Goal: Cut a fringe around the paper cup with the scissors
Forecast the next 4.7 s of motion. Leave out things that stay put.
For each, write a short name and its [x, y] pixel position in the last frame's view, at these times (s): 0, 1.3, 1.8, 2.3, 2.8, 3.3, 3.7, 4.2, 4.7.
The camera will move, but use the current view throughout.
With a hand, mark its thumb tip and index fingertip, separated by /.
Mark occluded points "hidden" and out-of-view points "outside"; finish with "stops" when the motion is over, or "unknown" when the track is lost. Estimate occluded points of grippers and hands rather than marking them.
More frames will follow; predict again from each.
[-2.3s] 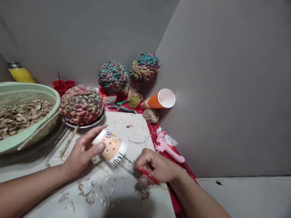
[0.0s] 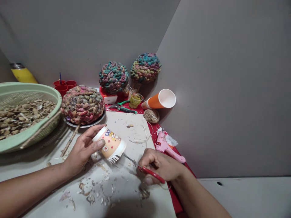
left hand: [103, 140]/[105, 129] [106, 143]/[106, 130] [108, 143]/[107, 127] [109, 146]/[106, 125] [109, 146]/[106, 126] [109, 146]/[105, 125] [109, 146]/[106, 125] stops
right hand: [148, 196]/[157, 175] [140, 190]/[156, 179] [140, 188]/[154, 179] [140, 185]/[152, 181] [141, 187]/[152, 180] [141, 182]/[151, 182] [144, 183]/[152, 182] [145, 180]/[153, 182] [146, 184]/[153, 185]

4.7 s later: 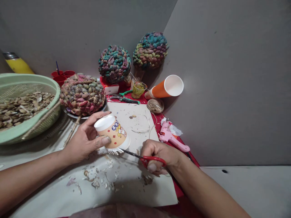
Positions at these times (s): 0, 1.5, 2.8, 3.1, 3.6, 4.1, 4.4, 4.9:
cartoon-printed paper cup: [112, 134] [106, 140] [107, 141] [106, 140] [109, 137] [108, 130] [110, 130] [110, 131]
red-handled scissors: [145, 159] [133, 159] [130, 159] [130, 158] [141, 154] [142, 156] [141, 156] [140, 155]
left hand: [112, 138]/[110, 116] [113, 132]/[114, 128] [111, 131]/[111, 125] [110, 130]/[111, 125] [110, 128]/[110, 120] [106, 124]/[105, 113] [107, 127]/[107, 116] [109, 128]/[109, 116]
right hand: [149, 172]/[156, 173] [134, 159]/[141, 161] [131, 160]/[138, 162] [131, 160]/[138, 162] [135, 161]/[153, 165] [140, 170]/[157, 164] [138, 169]/[153, 166] [136, 168]/[155, 162]

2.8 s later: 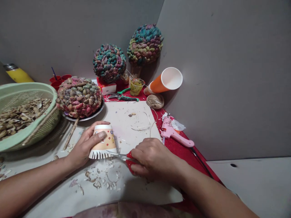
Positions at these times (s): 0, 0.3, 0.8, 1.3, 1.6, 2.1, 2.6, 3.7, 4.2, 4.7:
cartoon-printed paper cup: [104, 142] [104, 141] [106, 137] [105, 130] [106, 131] [106, 132] [107, 132] [107, 132] [105, 130] [105, 130]
red-handled scissors: [130, 159] [130, 158] [139, 152] [141, 155] [140, 154] [139, 153] [139, 152] stops
left hand: [106, 132]/[108, 126] [106, 131]/[109, 126] [106, 129]/[107, 121] [101, 126]/[101, 114] [102, 128]/[103, 117] [104, 129]/[105, 117] [103, 129]/[104, 116] [103, 131]/[106, 117] [102, 127]/[104, 115] [102, 128]/[103, 114]
right hand: [130, 159]/[138, 161] [130, 159]/[139, 161] [134, 160]/[152, 164] [139, 169]/[156, 162] [137, 168]/[153, 164] [135, 167]/[154, 160] [133, 168]/[152, 161] [136, 169]/[156, 161] [138, 169]/[151, 166] [139, 167]/[155, 163]

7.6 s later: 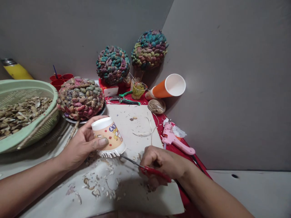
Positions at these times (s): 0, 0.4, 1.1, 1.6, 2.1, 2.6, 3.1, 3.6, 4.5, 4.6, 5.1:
cartoon-printed paper cup: [108, 137] [104, 137] [106, 140] [105, 140] [104, 132] [106, 132] [107, 133] [108, 134] stops
red-handled scissors: [145, 169] [137, 159] [134, 159] [133, 159] [140, 165] [140, 161] stops
left hand: [108, 140]/[109, 120] [108, 133]/[109, 128] [112, 135]/[112, 131] [111, 134]/[112, 132] [102, 128]/[102, 118] [104, 130]/[102, 128] [105, 131]/[104, 119] [105, 131]/[104, 118] [106, 131]/[104, 118] [106, 132]/[105, 118] [107, 134]/[106, 119]
right hand: [143, 184]/[157, 182] [137, 160]/[148, 166] [133, 159]/[141, 162] [133, 158]/[141, 165] [138, 186]/[157, 178] [137, 182]/[154, 170] [135, 177]/[154, 169] [136, 177]/[154, 169] [136, 174]/[153, 173] [136, 174]/[153, 173] [137, 177]/[154, 172]

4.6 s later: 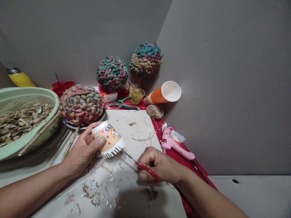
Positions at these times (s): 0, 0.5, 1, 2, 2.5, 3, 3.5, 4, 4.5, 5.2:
left hand: [107, 137]/[105, 124] [107, 139]/[106, 125] [106, 139]/[105, 124] [105, 137]/[105, 122] [105, 137]/[105, 122] [106, 139]/[107, 122] [106, 142]/[106, 118] [106, 144]/[104, 119] [106, 146]/[106, 122] [107, 136]/[111, 129]
right hand: [136, 180]/[153, 179] [137, 183]/[155, 179] [140, 187]/[155, 180] [140, 183]/[154, 181] [140, 184]/[154, 181] [140, 182]/[153, 182] [142, 184]/[154, 184] [144, 185]/[154, 186] [144, 188]/[156, 186] [135, 167]/[147, 174]

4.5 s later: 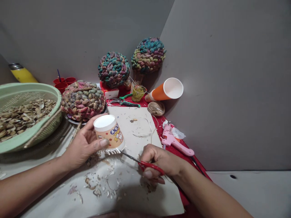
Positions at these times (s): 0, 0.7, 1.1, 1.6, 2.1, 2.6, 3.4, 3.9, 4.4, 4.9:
red-handled scissors: [142, 163] [136, 158] [135, 159] [133, 159] [133, 157] [146, 162] [139, 165] [145, 161] [141, 162] [140, 163]
left hand: [107, 140]/[108, 118] [109, 131]/[113, 124] [112, 135]/[115, 126] [112, 134]/[115, 128] [109, 132]/[112, 130] [104, 132]/[106, 122] [105, 133]/[106, 119] stops
right hand: [144, 179]/[155, 178] [135, 161]/[147, 167] [133, 161]/[142, 166] [135, 160]/[140, 165] [134, 158]/[142, 165] [144, 185]/[158, 171] [137, 185]/[155, 172] [142, 182]/[159, 168] [137, 182]/[157, 168] [135, 184]/[156, 170]

